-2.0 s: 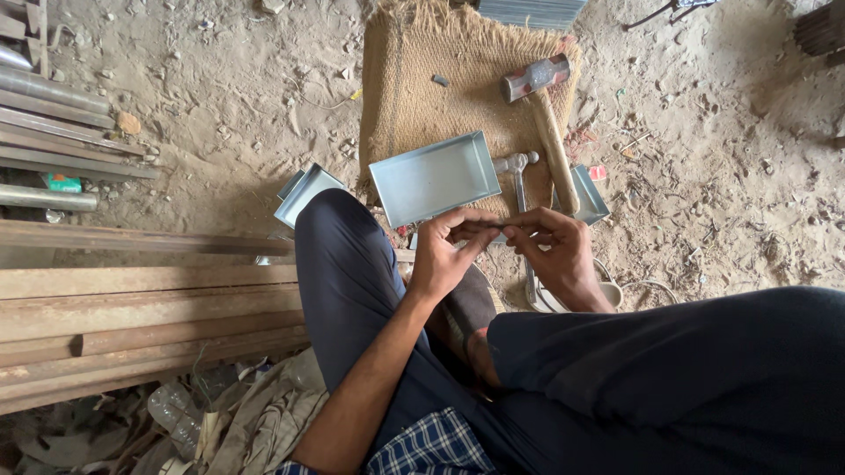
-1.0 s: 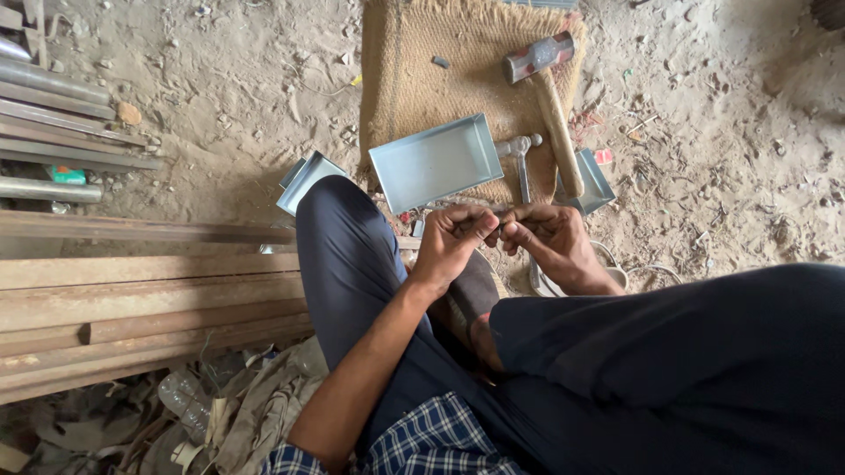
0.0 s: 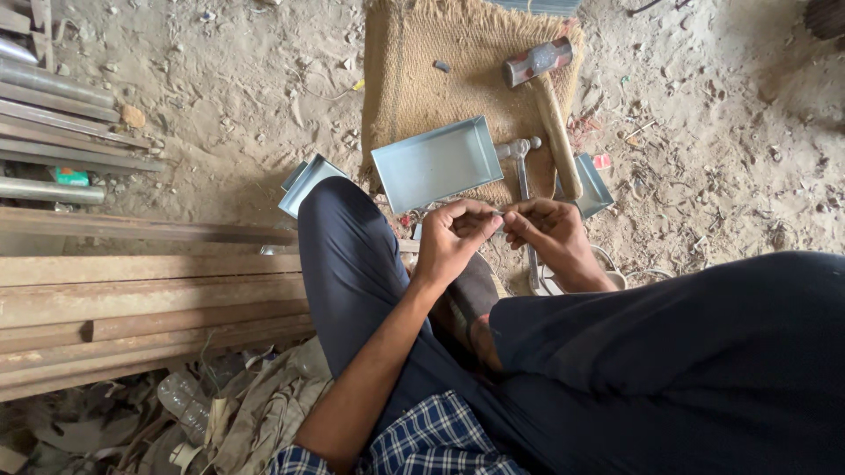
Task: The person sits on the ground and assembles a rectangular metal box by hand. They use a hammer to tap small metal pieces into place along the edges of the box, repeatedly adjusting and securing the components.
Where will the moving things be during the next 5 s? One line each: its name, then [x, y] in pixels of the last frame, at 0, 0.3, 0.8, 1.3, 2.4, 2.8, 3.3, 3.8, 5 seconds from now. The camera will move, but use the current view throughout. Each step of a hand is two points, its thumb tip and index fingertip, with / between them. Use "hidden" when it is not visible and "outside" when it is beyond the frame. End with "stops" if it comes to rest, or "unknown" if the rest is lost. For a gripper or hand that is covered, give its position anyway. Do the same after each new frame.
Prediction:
small dark metal hinge piece: [502, 215] [504, 211] [507, 209] [506, 211] [505, 211] [506, 211] [508, 213] [553, 81] [547, 50]
small ball-peen hammer with steel handle: [524, 191] [524, 191] [524, 191] [524, 191] [524, 191] [524, 191] [524, 191] [524, 191] [542, 181]
right hand: [512, 218]/[505, 215] [519, 214]/[511, 218] [525, 208]/[516, 220] [523, 211]/[516, 220] [523, 214]/[515, 218] [524, 213]/[516, 217] [524, 213]/[516, 218] [568, 85]/[563, 94] [562, 226]/[544, 237]

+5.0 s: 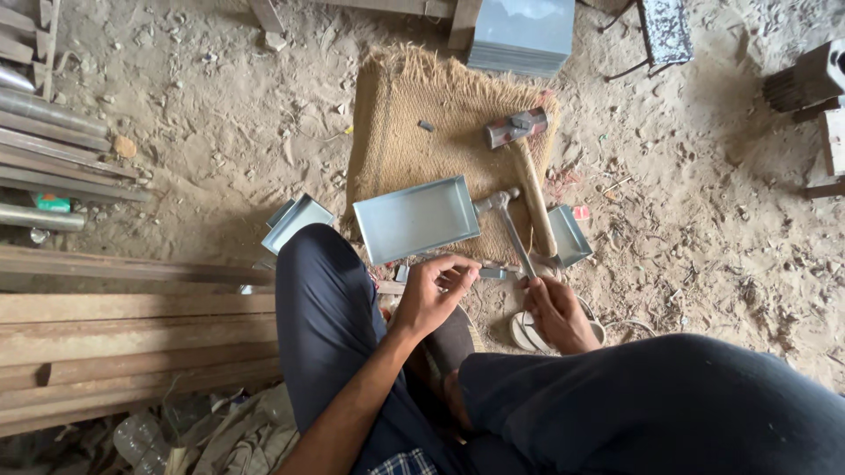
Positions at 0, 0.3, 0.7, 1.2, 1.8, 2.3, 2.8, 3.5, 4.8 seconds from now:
small ball-peen hammer with steel handle: [516, 243] [598, 186] [671, 228] [591, 209] [557, 190] [557, 179] [566, 159] [551, 166] [514, 232]
left hand: [477, 272]/[480, 267] [479, 272]/[483, 268] [478, 273]/[482, 270] [480, 277]/[482, 275] [481, 280]/[482, 277] [482, 288]/[483, 284] stops
right hand: [538, 283]/[521, 292] [597, 246]/[589, 252] [582, 226]/[590, 219] [580, 265]/[579, 260] [562, 240]/[572, 231] [559, 222]/[559, 227] [569, 205]/[566, 212] [558, 210]/[561, 210] [532, 277]/[516, 282]

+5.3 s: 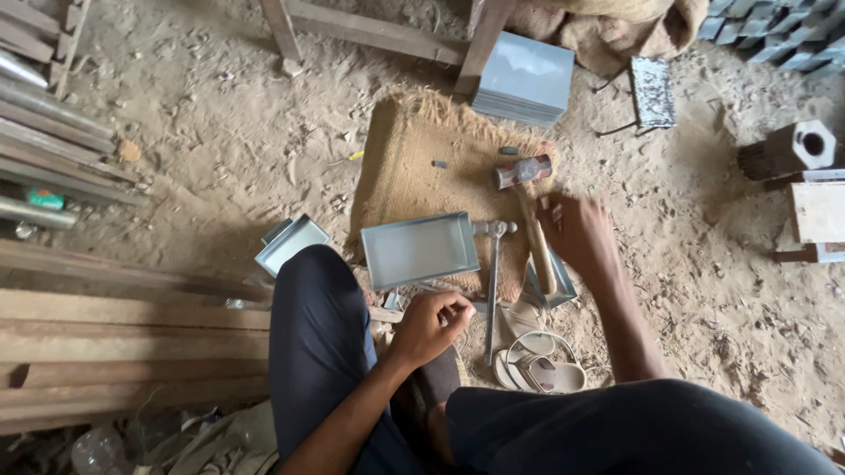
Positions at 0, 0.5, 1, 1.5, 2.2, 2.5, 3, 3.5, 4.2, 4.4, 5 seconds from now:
small dark metal hinge piece: [508, 150] [526, 141] [544, 132] [533, 297] [502, 300] [483, 314] [481, 320] [482, 321] [521, 288] [521, 282] [518, 276]
left hand: [471, 311]/[471, 313] [472, 316]/[468, 317] [472, 307]/[470, 310] [488, 310]/[489, 302] [476, 303]/[475, 301] [474, 313]/[476, 310] [471, 314]/[478, 310] [465, 313]/[472, 312] [472, 317]/[470, 287] [469, 311]/[465, 279] [467, 313]/[468, 298]
right hand: [539, 207]/[540, 209] [512, 142]/[514, 143] [527, 137]/[526, 132] [500, 299]/[498, 285] [492, 303]/[485, 298] [489, 314]/[479, 315] [493, 311]/[484, 316] [491, 311]/[483, 317] [530, 283]/[530, 281] [530, 278]/[530, 278] [527, 265]/[535, 271]

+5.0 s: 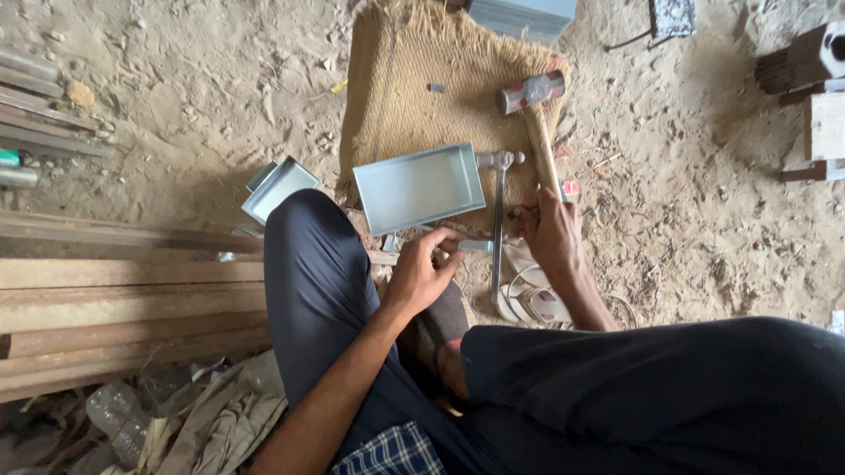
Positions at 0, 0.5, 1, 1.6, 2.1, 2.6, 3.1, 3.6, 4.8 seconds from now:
small dark metal hinge piece: [515, 214] [509, 211] [485, 239] [480, 237] [471, 236] [472, 245] [468, 235] [470, 240] [506, 236]
left hand: [460, 256]/[461, 241] [470, 256]/[471, 245] [476, 263]/[472, 231] [475, 252]/[470, 224] [458, 240]/[450, 218] [456, 250]/[453, 229] [456, 248]/[454, 229] [457, 246]/[458, 228] [457, 237]/[453, 250]
right hand: [524, 202]/[532, 208] [520, 211]/[529, 195] [507, 238]/[502, 233] [491, 243]/[483, 242] [488, 245]/[477, 243] [491, 251]/[482, 245] [474, 251]/[474, 227] [469, 256]/[468, 228] [492, 240]/[511, 242]

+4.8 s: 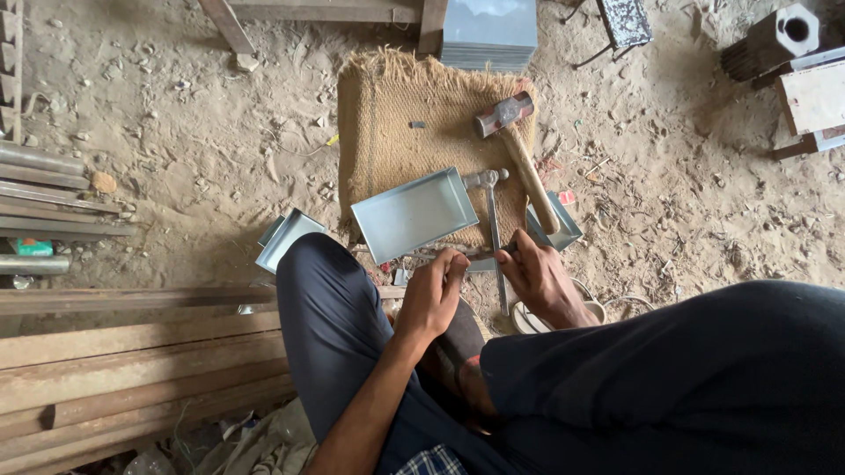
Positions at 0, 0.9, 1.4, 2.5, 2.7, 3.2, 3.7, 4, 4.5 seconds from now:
small dark metal hinge piece: [510, 248] [487, 253] [476, 268] [470, 266] [478, 261] [482, 258] [483, 264] [484, 268] [481, 253]
left hand: [463, 256]/[462, 269] [471, 273]/[467, 261] [475, 273]/[475, 260] [473, 274]/[465, 278] [473, 268]/[466, 277] [477, 266]/[473, 263] [474, 270]/[476, 262] [475, 274]/[477, 266] [472, 262]/[472, 256]
right hand: [497, 254]/[516, 253] [494, 257]/[493, 261] [484, 274]/[480, 275] [477, 272]/[475, 263] [487, 259]/[481, 258] [491, 258]/[484, 262] [491, 258]/[482, 267] [492, 260]/[488, 273] [494, 254]/[485, 259]

